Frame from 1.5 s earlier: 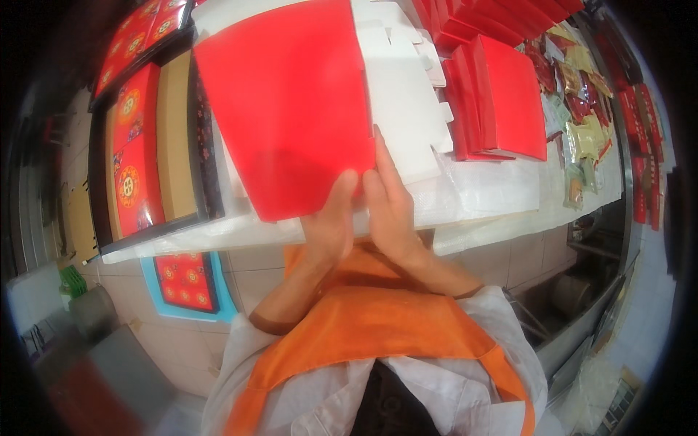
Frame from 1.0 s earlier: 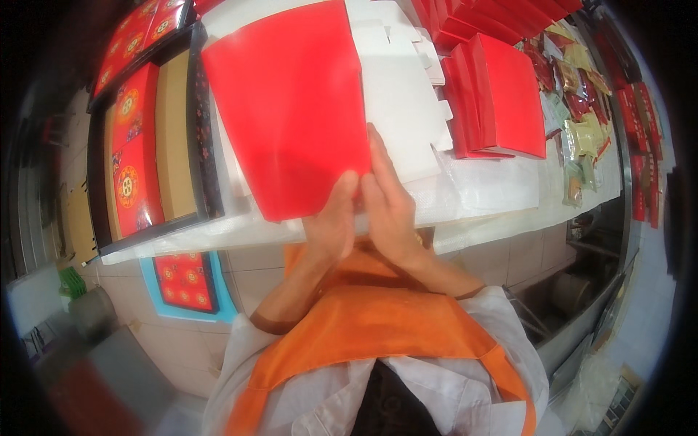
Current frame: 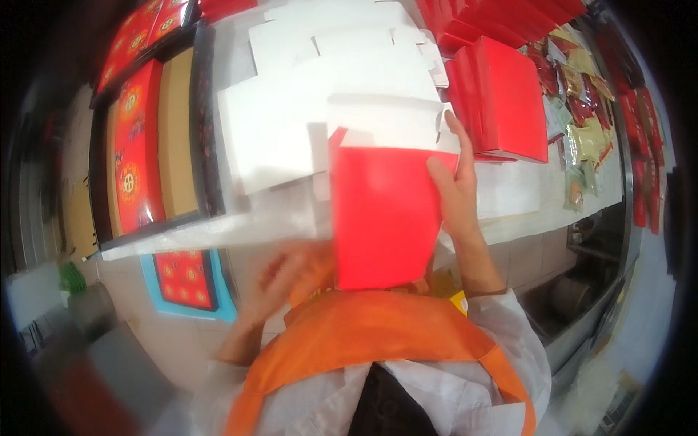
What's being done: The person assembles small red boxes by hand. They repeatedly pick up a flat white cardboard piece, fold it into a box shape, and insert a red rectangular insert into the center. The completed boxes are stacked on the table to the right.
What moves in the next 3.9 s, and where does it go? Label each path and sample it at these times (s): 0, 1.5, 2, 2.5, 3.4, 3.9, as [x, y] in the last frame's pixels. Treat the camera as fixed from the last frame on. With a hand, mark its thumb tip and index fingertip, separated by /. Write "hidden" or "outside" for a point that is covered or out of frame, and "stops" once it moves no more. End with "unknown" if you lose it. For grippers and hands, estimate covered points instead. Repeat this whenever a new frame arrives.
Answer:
red cardboard box: [387, 207] [371, 231] [371, 231] [372, 230] [314, 130] [318, 140]
silver snack packet: [556, 116] [556, 116] [556, 116] [556, 116] [547, 126] [579, 166]
left hand: [305, 270]/[315, 247] [339, 195]/[326, 178] [328, 192]/[335, 187] [326, 197]/[333, 199] [247, 131]/[240, 132] [260, 152]/[228, 143]
right hand: [432, 159]/[445, 118] [412, 187]/[424, 173] [415, 181]/[406, 179] [417, 182]/[404, 192] [540, 125]/[544, 104] [595, 166]/[600, 157]

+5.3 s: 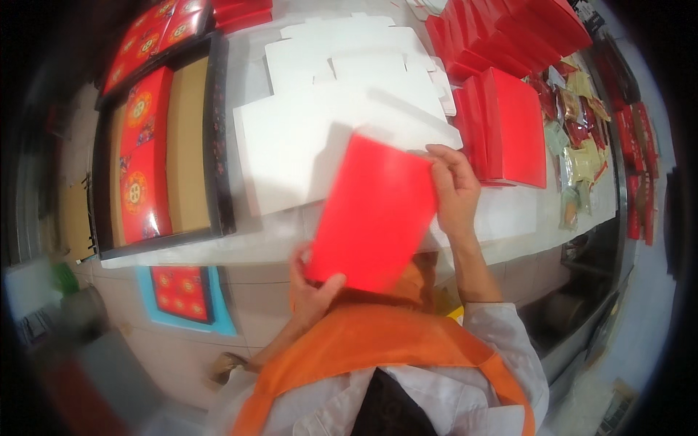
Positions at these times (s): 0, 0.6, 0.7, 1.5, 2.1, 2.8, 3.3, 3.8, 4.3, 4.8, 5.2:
red cardboard box: [374, 213] [381, 259] [376, 255] [386, 248] [392, 250] [544, 137] [534, 138] [536, 127] stops
red cardboard box: [333, 136] [333, 136] [333, 136] [333, 136] [333, 136] [333, 136] [333, 136] [333, 136] [354, 144] [356, 145] [358, 149]
left hand: [337, 274]/[309, 243] [339, 230]/[338, 220] [339, 225]/[333, 219] [344, 216]/[352, 213] [353, 276]/[329, 230] [516, 153]/[496, 116] [497, 145]/[469, 133] [383, 177]/[376, 132] [269, 166]/[247, 146] [267, 163]/[249, 145] [256, 158]/[252, 152]
right hand: [431, 165]/[429, 142] [431, 208]/[425, 213] [426, 206]/[424, 209] [421, 205]/[411, 207] [417, 238]/[419, 216] [552, 106]/[547, 94] [530, 180]/[520, 166] [531, 229]/[526, 222] [442, 139]/[451, 120] [443, 145]/[452, 125] [443, 146]/[452, 126]

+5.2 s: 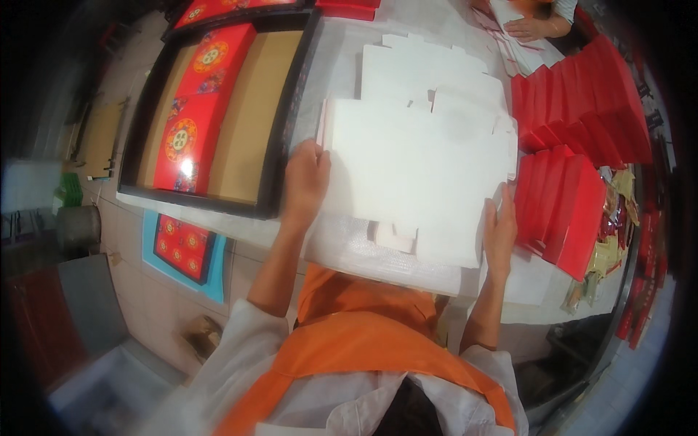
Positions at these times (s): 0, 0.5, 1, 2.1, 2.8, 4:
red cardboard box: [414, 177] [403, 162] [415, 247] [411, 272] [411, 276] [392, 231]
left hand: [320, 152]/[317, 145] [254, 164]/[251, 146] [405, 230]/[424, 174] [417, 251]/[412, 237] [421, 252]/[416, 238] [411, 187]/[402, 175]
right hand: [493, 203]/[506, 187] [519, 207]/[538, 191] [488, 234]/[489, 212] [450, 244]/[435, 225] [449, 253]/[435, 231] [450, 281]/[450, 230]

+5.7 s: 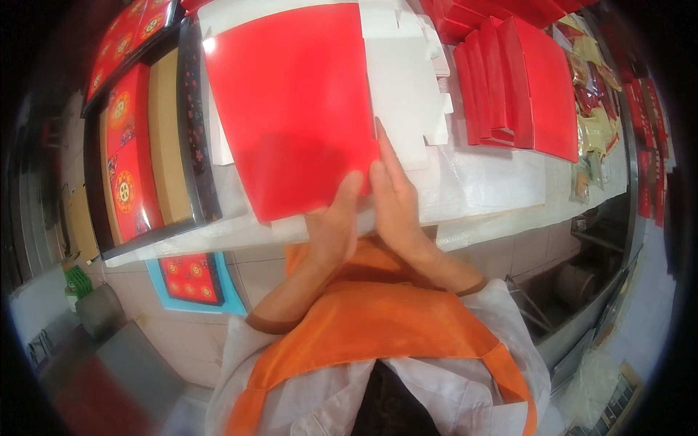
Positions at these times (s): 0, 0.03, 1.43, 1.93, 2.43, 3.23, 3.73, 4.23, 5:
red cardboard box: [297, 114] [297, 114] [301, 118] [367, 141] [369, 195] [365, 208] [365, 211] [361, 214] [285, 122]
left hand: [355, 176]/[327, 144] [355, 176]/[327, 144] [352, 173]/[338, 147] [371, 213]/[370, 199] [309, 185]/[290, 149] [341, 187]/[316, 166] [331, 181]/[333, 173] [327, 186]/[317, 193] [239, 173]/[215, 135]
right hand: [379, 162]/[378, 124] [379, 162]/[378, 124] [371, 180]/[373, 139] [412, 137]/[433, 96] [407, 186]/[430, 129] [408, 175]/[427, 164] [413, 173]/[406, 168] [394, 186]/[391, 185] [574, 170]/[591, 172]

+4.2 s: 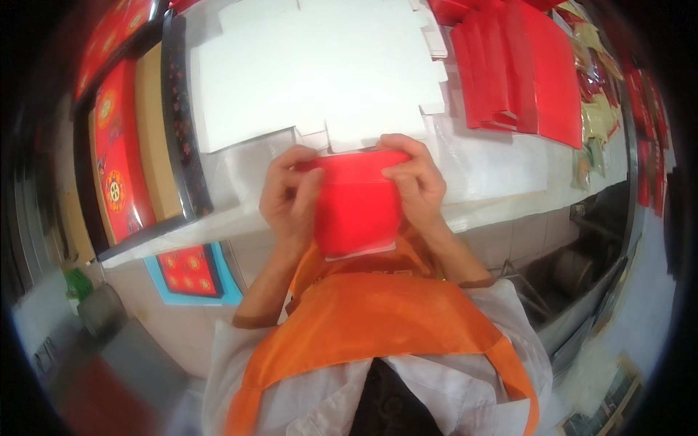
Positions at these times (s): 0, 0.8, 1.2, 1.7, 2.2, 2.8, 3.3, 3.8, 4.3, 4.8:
red cardboard box: [357, 203] [271, 112] [285, 127] [309, 156] [323, 152] [343, 177] [365, 227] [354, 232] [358, 221] [359, 220]
pale green snack packet: [582, 167] [590, 157] [591, 171] [431, 77] hidden hidden hidden hidden hidden hidden
left hand: [320, 175]/[310, 183] [229, 166]/[203, 129] [241, 176]/[217, 142] [237, 182]/[227, 169] [266, 192]/[252, 176] [309, 200]/[287, 178] [344, 258]/[334, 219] [329, 172]/[324, 173] [324, 178]/[320, 165] [320, 180]/[323, 175]
right hand: [390, 173]/[387, 172] [574, 154]/[591, 157] [595, 179]/[589, 160] [446, 87]/[459, 60] [415, 114]/[408, 106] [438, 124]/[441, 98] [436, 155]/[418, 163] [417, 159]/[406, 148] [400, 167]/[395, 153] [407, 160]/[395, 164]

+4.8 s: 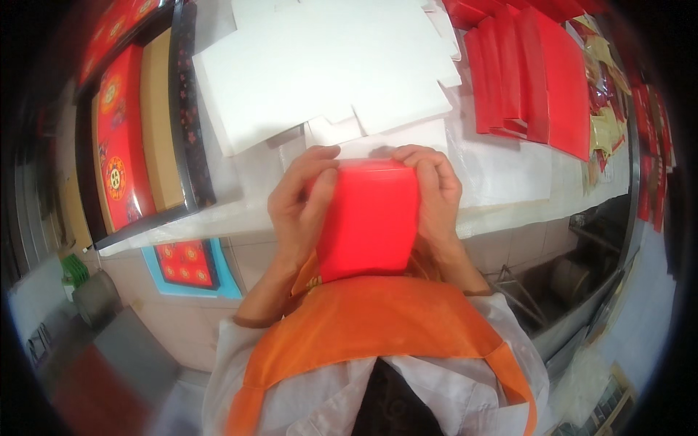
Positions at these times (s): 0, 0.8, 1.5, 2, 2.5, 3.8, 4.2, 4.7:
red cardboard box: [368, 220] [579, 140] [570, 74] [566, 59] stops
flat white cardboard blank: [325, 71] [325, 71] [325, 71] [325, 71] [323, 56] [337, 39] [324, 46] [295, 20]
left hand: [328, 177]/[332, 171] [540, 183]/[518, 73] [550, 153]/[529, 82] [238, 108]/[205, 92] [245, 102]/[213, 89] [222, 74]/[223, 77] [218, 82]/[218, 79] [143, 151]/[130, 120]
right hand: [418, 162]/[405, 165] [627, 113]/[629, 87] [593, 155]/[579, 124] [471, 142]/[479, 107] [373, 99]/[374, 60] [371, 95]/[374, 57] [370, 95]/[374, 59] [471, 52]/[497, 22]

